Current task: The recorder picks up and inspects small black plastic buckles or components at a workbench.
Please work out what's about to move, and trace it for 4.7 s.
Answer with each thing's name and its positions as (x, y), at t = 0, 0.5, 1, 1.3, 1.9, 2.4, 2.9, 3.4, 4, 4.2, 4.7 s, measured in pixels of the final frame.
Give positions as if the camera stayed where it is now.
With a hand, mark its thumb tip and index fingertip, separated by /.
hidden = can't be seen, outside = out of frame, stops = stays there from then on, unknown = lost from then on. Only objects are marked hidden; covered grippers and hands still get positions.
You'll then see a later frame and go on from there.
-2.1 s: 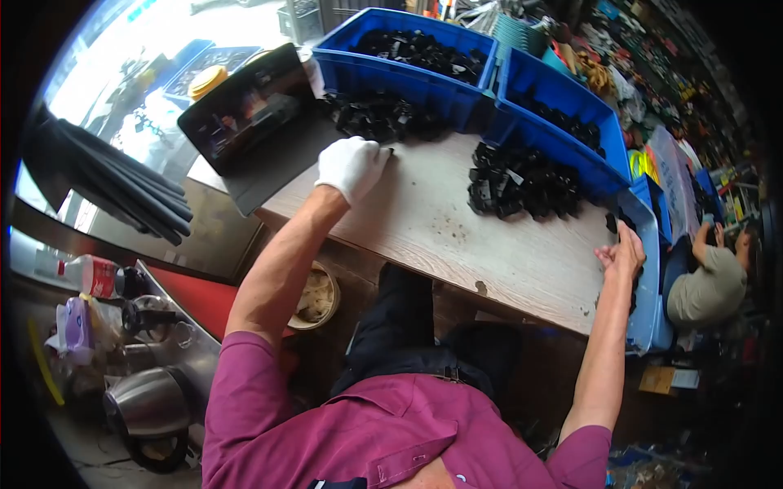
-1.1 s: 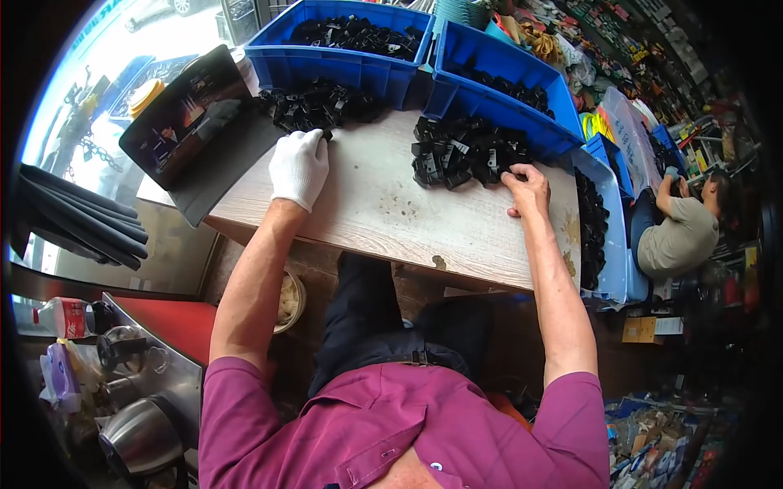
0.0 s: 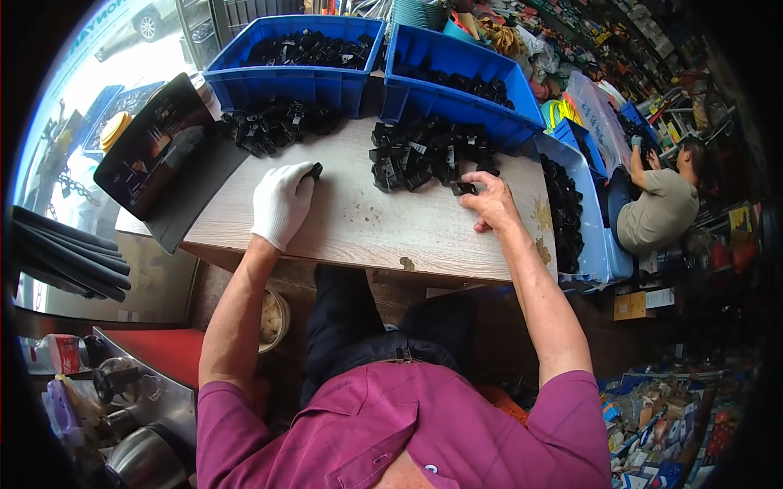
black plastic buckle insert: (316, 171) (403, 203) hidden hidden hidden hidden hidden hidden hidden hidden hidden
black plastic buckle: (464, 188) (440, 213) (458, 216) (457, 220) (449, 218) (541, 180) hidden hidden hidden hidden hidden
black plastic buckle insert: hidden hidden hidden hidden hidden (294, 157) (311, 160) (308, 152) (387, 203) (427, 219) hidden
black plastic buckle: hidden hidden hidden hidden (489, 172) (489, 172) (484, 166) (482, 180) (441, 212) (434, 218) (441, 221)
left hand: (307, 178)/(310, 167) (392, 212)/(401, 196) (433, 228)/(451, 215) (431, 235)/(449, 218) (373, 203)/(389, 178) (276, 170)/(285, 153) (298, 162)/(303, 154) (304, 159)/(306, 148) (378, 212)/(384, 194) (415, 219)/(427, 206) (427, 226)/(443, 216)
right hand: (463, 200)/(464, 179) (437, 223)/(444, 211) (447, 229)/(442, 215) (448, 230)/(442, 216) (445, 227)/(451, 219) (533, 172)/(541, 175) (486, 174)/(494, 173) (485, 189)/(496, 183) (451, 224)/(456, 216) (437, 231)/(439, 220) (443, 231)/(440, 219)

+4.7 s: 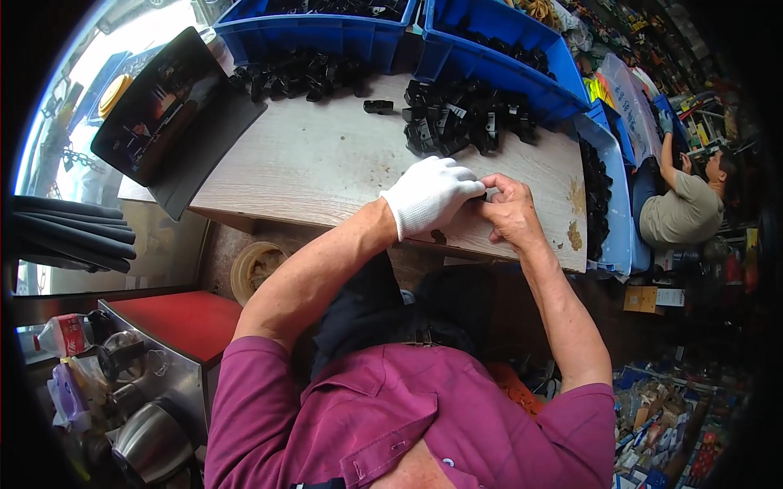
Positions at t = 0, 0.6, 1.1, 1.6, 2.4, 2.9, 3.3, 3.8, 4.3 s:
black plastic buckle: (482, 196) (488, 197) (482, 203) (570, 157) hidden hidden hidden hidden hidden
black plastic buckle insert: (378, 108) (378, 108) (378, 108) (384, 107) (394, 125) (386, 119) (402, 151) (479, 188) hidden
black plastic buckle: hidden hidden hidden hidden (523, 132) (515, 163) (512, 167) (487, 188) (489, 196)
left hand: (461, 196)/(479, 187) (455, 208)/(473, 192) (455, 209)/(470, 196) (378, 112)/(371, 110) (385, 129)/(390, 121) (379, 125)/(383, 109) (397, 161)/(401, 139) (466, 188)/(480, 178) (461, 205)/(483, 186)
right hand: (476, 203)/(474, 190) (478, 208)/(472, 188) (474, 209)/(474, 196) (567, 160)/(571, 164) (520, 136)/(525, 142) (516, 170)/(524, 166) (507, 174)/(514, 167) (476, 196)/(474, 184) (479, 206)/(476, 191)

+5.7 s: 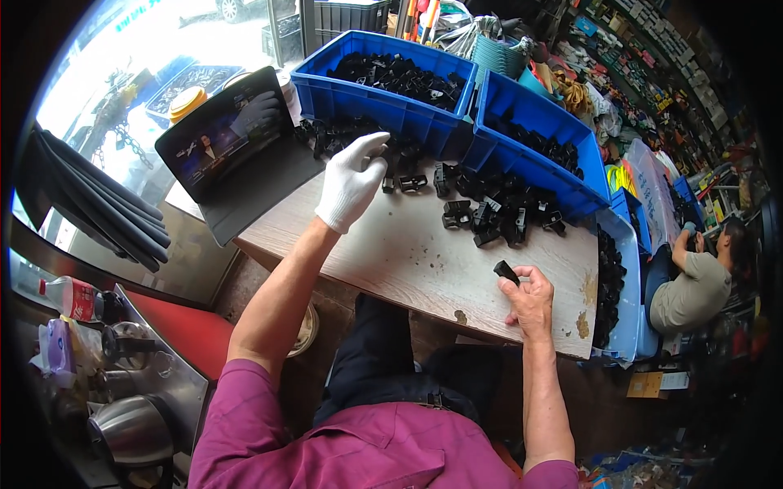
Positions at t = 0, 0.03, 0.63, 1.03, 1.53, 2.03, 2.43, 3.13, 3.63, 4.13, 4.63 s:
black plastic buckle: (507, 273) (507, 272) (551, 258) hidden hidden hidden hidden hidden hidden hidden hidden
black plastic buckle insert: (388, 185) (388, 185) (397, 212) (378, 220) (387, 219) (378, 227) (371, 226) (411, 246) hidden hidden hidden
black plastic buckle: (414, 183) (414, 183) (414, 183) (414, 183) (414, 183) (398, 183) (398, 188) (421, 245) (426, 247) (432, 249) (492, 260)
black plastic buckle insert: hidden hidden hidden hidden hidden hidden hidden hidden hidden (378, 168) (395, 204)
left hand: (380, 160)/(386, 136) (381, 169)/(389, 143) (398, 215)/(407, 203) (367, 220)/(375, 212) (375, 222)/(378, 219) (366, 238)/(371, 229) (360, 235)/(366, 222) (400, 241)/(417, 235) (400, 258)/(417, 245) (370, 176)/(376, 164) (381, 202)/(390, 191)
right hand: (500, 279)/(509, 274) (501, 279)/(510, 274) (554, 262)/(558, 266) (582, 247)/(581, 249) (427, 219)/(436, 222) (384, 191)/(406, 194) (395, 200)/(409, 199) (414, 256)/(417, 244) (418, 259)/(417, 245) (428, 260)/(440, 254) (491, 267)/(499, 264)

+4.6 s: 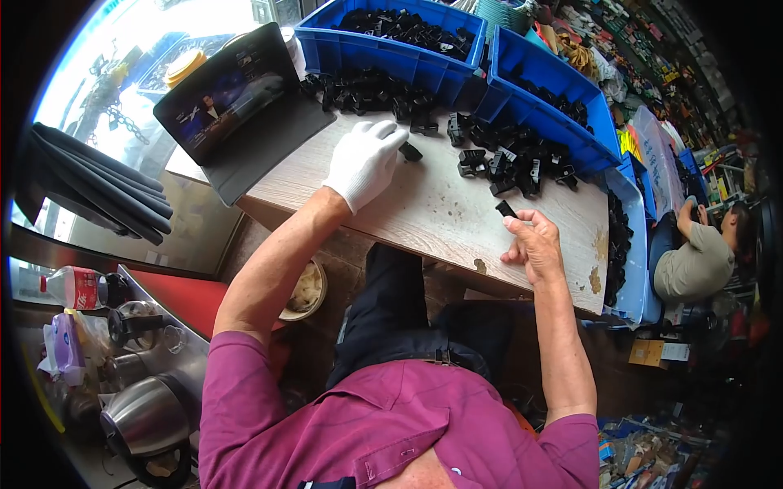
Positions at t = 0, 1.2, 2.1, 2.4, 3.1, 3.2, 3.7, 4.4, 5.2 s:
black plastic buckle insert: (410, 153) (398, 140) (427, 188) (430, 192) hidden hidden hidden hidden hidden
black plastic buckle: hidden (454, 136) (438, 186) (439, 191) (434, 193) (452, 199) hidden hidden hidden
black plastic buckle insert: hidden hidden (395, 143) (395, 143) (396, 142) (394, 137) (405, 149) (408, 144) (452, 176)
left hand: (395, 152)/(404, 140) (390, 152)/(395, 139) (418, 183)/(431, 177) (417, 189)/(433, 183) (395, 152)/(398, 134) (386, 144)/(387, 132) (396, 145)/(384, 152) (401, 143)/(398, 139) (445, 184)/(449, 164)
right hand: (507, 217)/(514, 215) (429, 144)/(446, 125) (435, 201)/(438, 192) (435, 202)/(436, 192) (434, 204)/(443, 198) (454, 209)/(462, 205) (582, 191)/(583, 196) (502, 191)/(505, 184) (496, 200)/(505, 192)

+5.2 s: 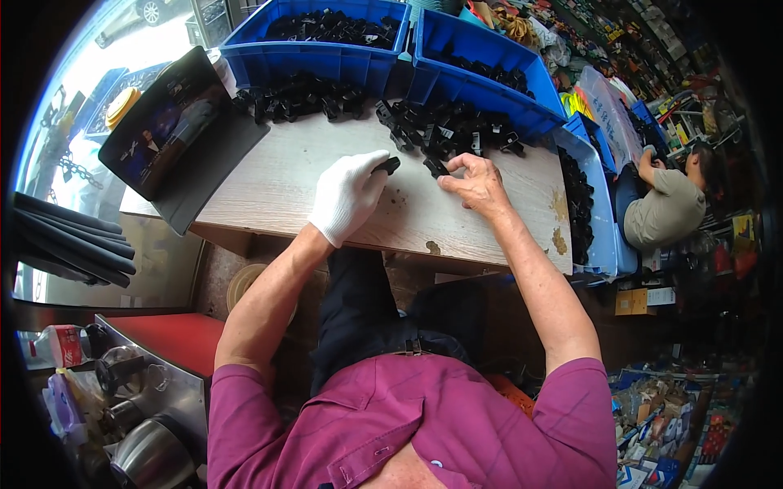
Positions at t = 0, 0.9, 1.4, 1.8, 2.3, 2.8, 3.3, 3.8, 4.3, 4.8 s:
black plastic buckle: (436, 167) (442, 185) (437, 186) hidden hidden hidden hidden hidden hidden hidden
black plastic buckle insert: hidden hidden hidden hidden (336, 115) (342, 153) (354, 153) (352, 153) (347, 150) (342, 146)
black plastic buckle: hidden hidden (510, 147) (510, 147) (510, 147) (504, 147) (500, 171) (489, 176) stops
left hand: (381, 174)/(383, 154) (418, 193)/(434, 180) (364, 148)/(384, 126) (325, 118)/(340, 100) (324, 119)/(335, 106) (333, 143)/(338, 134) (350, 161)/(353, 148) (345, 155)/(347, 149) (352, 168)/(353, 157) (339, 150)/(338, 143)
right hand: (439, 180)/(448, 171) (443, 194)/(440, 182) (439, 200)/(445, 191) (572, 160)/(576, 167) (517, 148)/(521, 154) (506, 135)/(509, 137) (510, 164)/(513, 169) (496, 175)/(502, 168) (492, 181)/(499, 162) (487, 184)/(495, 177)

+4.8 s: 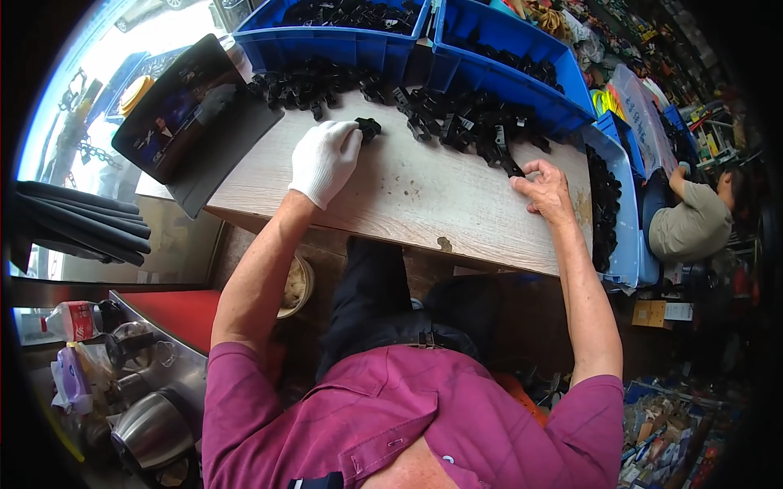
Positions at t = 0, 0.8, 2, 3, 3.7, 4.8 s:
black plastic buckle insert: (362, 132) (472, 193) hidden hidden hidden hidden
black plastic buckle: (514, 171) (481, 191) (585, 167) hidden hidden hidden
black plastic buckle insert: (371, 125) (371, 125) (371, 114) (389, 127) (414, 155) hidden
black plastic buckle: hidden (540, 143) (540, 143) (528, 153) (504, 174) (493, 191)
left hand: (358, 136)/(358, 129) (462, 190)/(478, 183) (360, 115)/(354, 118) (379, 133)/(386, 119) (404, 159)/(411, 145) (473, 191)/(490, 182)
right hand: (512, 181)/(521, 173) (481, 204)/(480, 192) (577, 170)/(580, 177) (523, 161)/(534, 169) (508, 186)/(513, 166) (487, 200)/(485, 188)

